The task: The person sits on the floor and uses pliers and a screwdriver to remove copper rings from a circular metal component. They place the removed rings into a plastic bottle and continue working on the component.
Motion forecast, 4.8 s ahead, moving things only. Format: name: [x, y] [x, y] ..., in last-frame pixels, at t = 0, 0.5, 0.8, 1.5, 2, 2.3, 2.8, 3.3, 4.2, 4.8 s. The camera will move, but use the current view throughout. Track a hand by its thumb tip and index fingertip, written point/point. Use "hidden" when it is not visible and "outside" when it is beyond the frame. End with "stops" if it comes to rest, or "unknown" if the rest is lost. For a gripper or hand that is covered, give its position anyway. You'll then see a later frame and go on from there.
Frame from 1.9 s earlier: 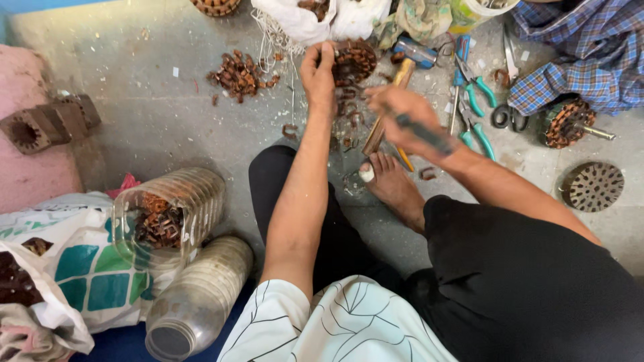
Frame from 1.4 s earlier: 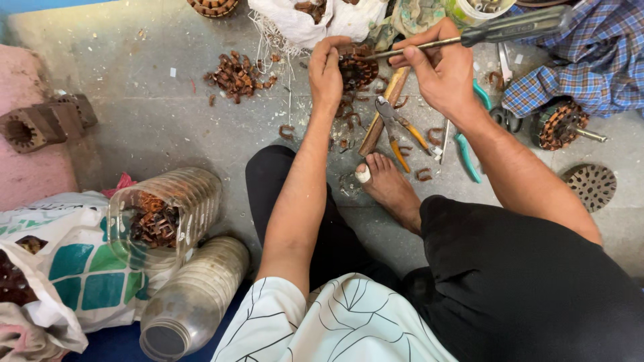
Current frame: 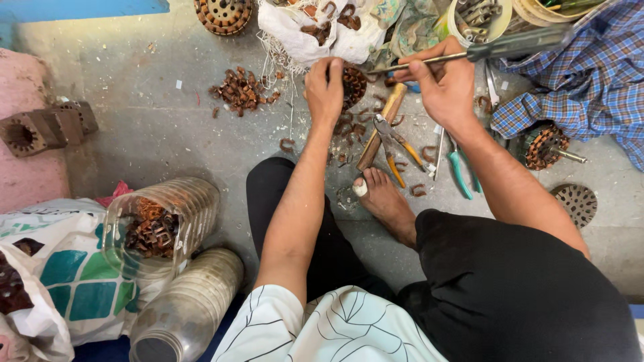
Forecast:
round metal stator with copper coils: [349, 85] [360, 77] [363, 79] [366, 83] [371, 85] [366, 75] [353, 77] [358, 79] [364, 83] [348, 77]
long black-handled screwdriver: [471, 53] [448, 66] [447, 67] [441, 69] [409, 17] [426, 34] [455, 63] [446, 63] [423, 5] [379, 155]
left hand: [336, 66]/[339, 62] [350, 66]/[351, 59] [352, 67]/[355, 59] [357, 66]/[358, 65] [364, 71]/[362, 69] [349, 61]/[347, 62] [341, 59]/[341, 59] [353, 61]/[349, 64] [364, 69]/[360, 69] [328, 58]/[331, 59]
right hand: [414, 61]/[422, 57] [403, 70]/[409, 65] [405, 67]/[410, 63] [397, 74]/[405, 68] [385, 42]/[391, 36] [376, 123]/[363, 109] [404, 64]/[412, 60] [399, 68]/[406, 63] [394, 37]/[405, 31] [364, 126]/[360, 124]

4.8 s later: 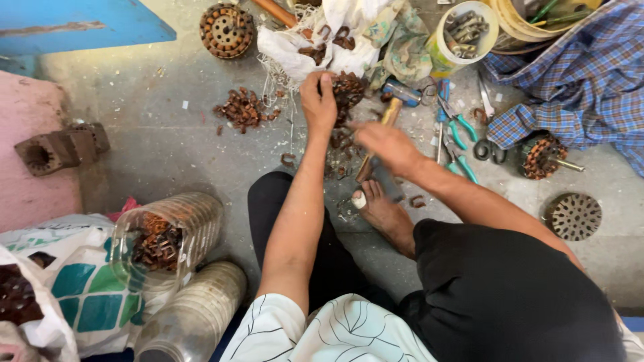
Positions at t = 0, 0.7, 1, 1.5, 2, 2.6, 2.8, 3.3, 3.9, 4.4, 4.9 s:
round metal stator with copper coils: [345, 92] [348, 92] [352, 94] [347, 90] [352, 99] [355, 102] [355, 102] [342, 100] [342, 99] [347, 94] [350, 95]
long black-handled screwdriver: [376, 166] [431, 80] [410, 30] [394, 142] [438, 87] [414, 46] [411, 27] [390, 134] [430, 82] [423, 89] [395, 95]
left hand: [325, 74]/[328, 75] [343, 76]/[339, 76] [351, 82]/[345, 84] [329, 76]/[332, 78] [337, 79]/[343, 80] [354, 88]/[352, 85] [352, 86]/[347, 83] [325, 81]/[324, 82] [334, 84]/[325, 89] [339, 84]/[339, 81] [343, 85]/[344, 82]
right hand: [361, 137]/[357, 136] [386, 81]/[394, 78] [381, 59]/[390, 54] [374, 118]/[365, 120] [394, 90]/[401, 85] [383, 73]/[392, 73] [375, 64]/[384, 59] [365, 124]/[359, 118] [384, 88]/[390, 83] [381, 92]/[389, 86] [364, 96]/[375, 98]

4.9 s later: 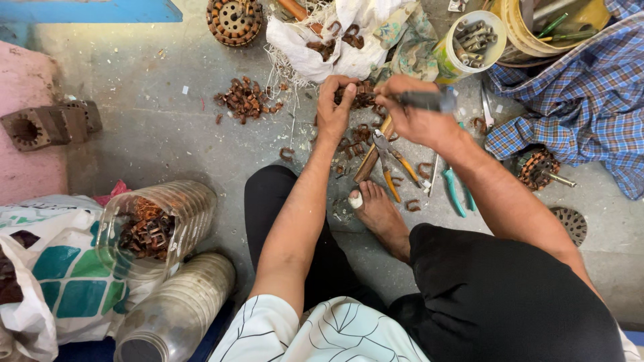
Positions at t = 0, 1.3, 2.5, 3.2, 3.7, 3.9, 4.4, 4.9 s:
round metal stator with copper coils: [358, 96] [360, 95] [358, 87] [357, 99] [354, 98] [367, 95] [342, 98] [348, 115]
long black-handled screwdriver: [404, 99] [425, 78] [427, 130] stops
yellow-handled cutting pliers: [387, 154] [387, 154] [387, 154] [387, 154] [406, 142] [420, 139] [411, 120] [388, 106]
left hand: [352, 85]/[353, 82] [349, 81]/[349, 79] [352, 86]/[345, 80] [344, 103]/[341, 91] [353, 102]/[348, 83] [357, 96]/[353, 79] [320, 72]/[356, 74] [335, 88]/[344, 96]
right hand: [374, 98]/[385, 100] [385, 84]/[391, 87] [436, 156]/[445, 149] [417, 158]/[427, 143] [413, 171]/[415, 147] [419, 163]/[428, 144] [429, 174]/[431, 153] [424, 189]/[413, 168]

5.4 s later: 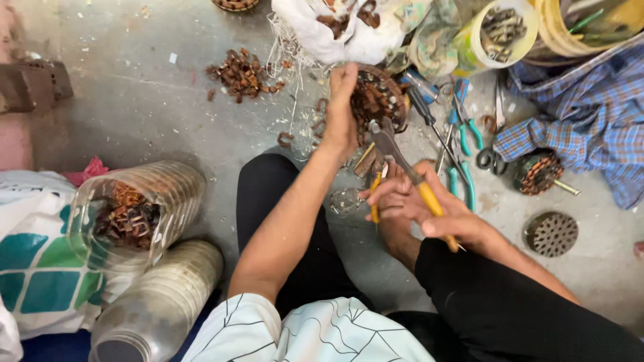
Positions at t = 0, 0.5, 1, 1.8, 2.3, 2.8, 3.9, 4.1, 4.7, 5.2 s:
round metal stator with copper coils: [377, 100] [363, 113] [371, 122] [354, 77] [360, 108] [371, 117] [348, 105] [341, 112] [363, 138] [364, 147]
yellow-handled cutting pliers: [399, 167] [401, 201] [412, 197] [391, 178] [437, 188] [431, 165] [429, 177] [394, 208] [378, 203] [376, 204]
left hand: [349, 65]/[361, 70] [353, 118]/[353, 90] [379, 148]/[370, 113] [328, 51]/[335, 51] [353, 102]/[348, 73] [370, 115]/[365, 85] [290, 74]/[352, 51] [298, 73]/[356, 58] [344, 76]/[396, 116] [356, 85]/[400, 135]
right hand: [426, 230]/[406, 189] [405, 261]/[398, 213] [400, 245]/[407, 204] [393, 204]/[398, 197] [419, 236]/[428, 202] [415, 202]/[431, 184] [485, 227]/[437, 199] [473, 254]/[406, 228] [461, 213]/[388, 219] [424, 230]/[381, 222]

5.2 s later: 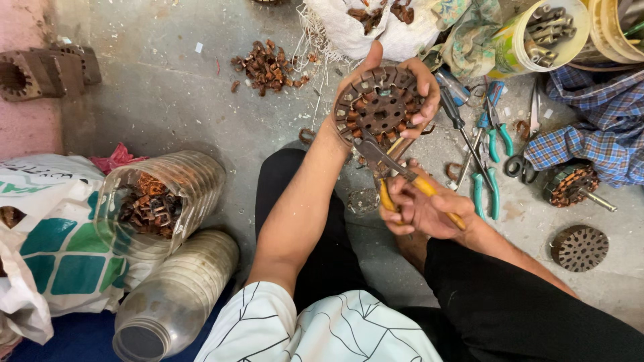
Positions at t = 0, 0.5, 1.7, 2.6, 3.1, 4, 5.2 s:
round metal stator with copper coils: [379, 107] [382, 113] [349, 80] [378, 105] [367, 100] [350, 77] [362, 82]
yellow-handled cutting pliers: [390, 173] [382, 177] [385, 173] [388, 174] [374, 172] [388, 145] [393, 151]
left hand: [374, 41]/[418, 93] [383, 44]/[417, 100] [334, 31]/[380, 55] [393, 46]/[413, 110] [379, 40]/[403, 100] [321, 38]/[365, 47] [345, 48]/[377, 44]
right hand: [439, 199]/[395, 192] [375, 207]/[375, 208] [456, 233]/[396, 195] [491, 201]/[393, 180] [414, 205]/[378, 187] [387, 168]/[389, 167] [419, 212]/[400, 179]

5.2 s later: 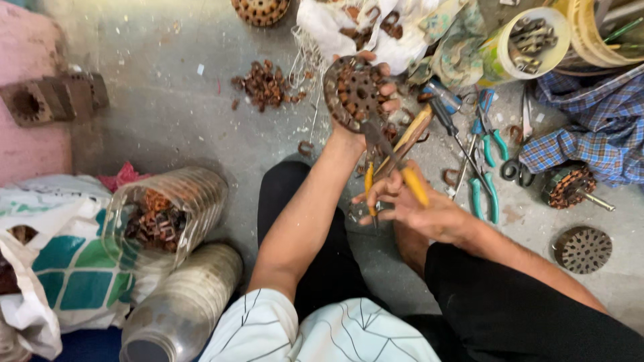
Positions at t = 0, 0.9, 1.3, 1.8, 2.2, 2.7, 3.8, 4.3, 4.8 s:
round metal stator with copper coils: [356, 94] [366, 103] [365, 107] [369, 105] [361, 81] [349, 85] [364, 108] [361, 108] [366, 111]
yellow-handled cutting pliers: [386, 159] [373, 159] [376, 163] [378, 161] [383, 137] [368, 144] [363, 153] stops
left hand: [338, 62]/[368, 58] [379, 73]/[397, 102] [377, 77]/[398, 109] [378, 74]/[399, 103] [335, 60]/[374, 64] [333, 60]/[359, 67] [376, 82]/[398, 109] [374, 83]/[404, 108] [374, 82]/[410, 108]
right hand: [414, 218]/[395, 186] [469, 173]/[390, 179] [440, 190]/[394, 191] [387, 189]/[366, 193] [381, 174]/[389, 173] [430, 211]/[393, 179] [450, 183]/[376, 174] [463, 175]/[377, 173] [467, 176]/[377, 171]

